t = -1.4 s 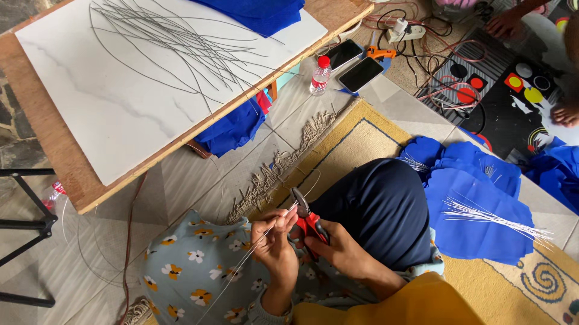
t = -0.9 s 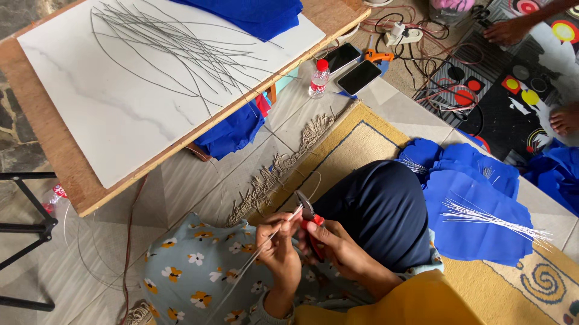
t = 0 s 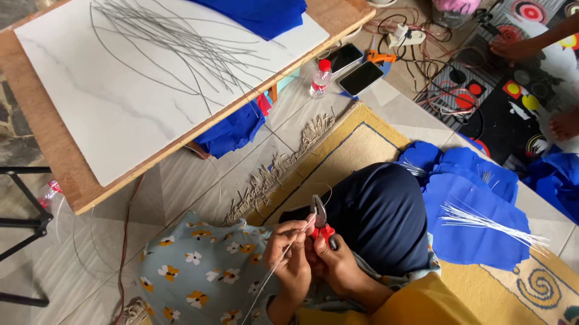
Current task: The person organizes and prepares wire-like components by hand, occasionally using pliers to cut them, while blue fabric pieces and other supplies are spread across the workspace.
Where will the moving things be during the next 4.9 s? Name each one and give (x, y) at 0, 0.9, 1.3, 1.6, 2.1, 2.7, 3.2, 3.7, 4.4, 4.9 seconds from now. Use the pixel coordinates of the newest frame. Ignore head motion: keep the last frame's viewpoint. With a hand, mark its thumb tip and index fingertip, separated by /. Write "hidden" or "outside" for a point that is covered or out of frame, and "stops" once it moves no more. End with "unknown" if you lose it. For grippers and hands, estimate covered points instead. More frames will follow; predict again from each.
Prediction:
red-handled pliers: (321, 227) (324, 233) (382, 226) (433, 202) (398, 198) (366, 205) hidden hidden hidden hidden
small bunch of thin wires: (280, 258) (260, 250) (240, 204) (243, 135) (224, 109) (224, 75) outside outside outside outside
left hand: (300, 233)/(303, 236) (284, 232)/(284, 235) (280, 202)/(282, 204) (287, 169)/(287, 170) (271, 163)/(274, 157) (270, 171)/(274, 169) (242, 155)/(239, 142) (183, 137)/(185, 129) (175, 132)/(177, 125) (169, 132)/(174, 128)
right hand: (320, 242)/(315, 253) (320, 249)/(313, 258) (381, 243)/(368, 224) (422, 210)/(427, 187) (392, 209)/(410, 186) (240, 138)/(241, 109) (215, 38)/(233, 61) outside (193, 16)/(192, 16) (179, 14)/(185, 8)

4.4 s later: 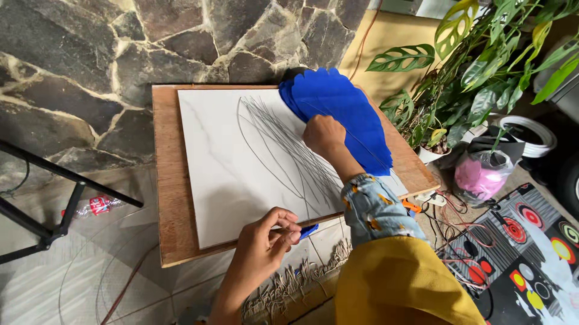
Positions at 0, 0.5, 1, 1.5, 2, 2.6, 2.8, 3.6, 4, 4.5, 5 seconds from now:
thin gray wire: hidden (301, 140) (319, 110) (344, 112) (343, 115) (342, 119) (342, 119) hidden hidden hidden hidden
thin gray wire: hidden hidden hidden hidden hidden (307, 148) (312, 146) (346, 122) hidden hidden hidden
thin gray wire: hidden hidden hidden hidden hidden hidden hidden hidden hidden (292, 148) (306, 124)
left hand: (298, 231)/(296, 223) (295, 230)/(293, 225) (287, 225)/(284, 211) (294, 231)/(290, 210) stops
right hand: (312, 135)/(308, 134) (305, 132)/(309, 130) (327, 111)/(321, 114) (357, 112)/(355, 116) (333, 123)/(327, 126) (308, 149)/(309, 145) (319, 144)/(311, 146) (362, 123)/(360, 124) (346, 129)/(335, 131) (293, 143)/(294, 145) (309, 124)/(306, 124)

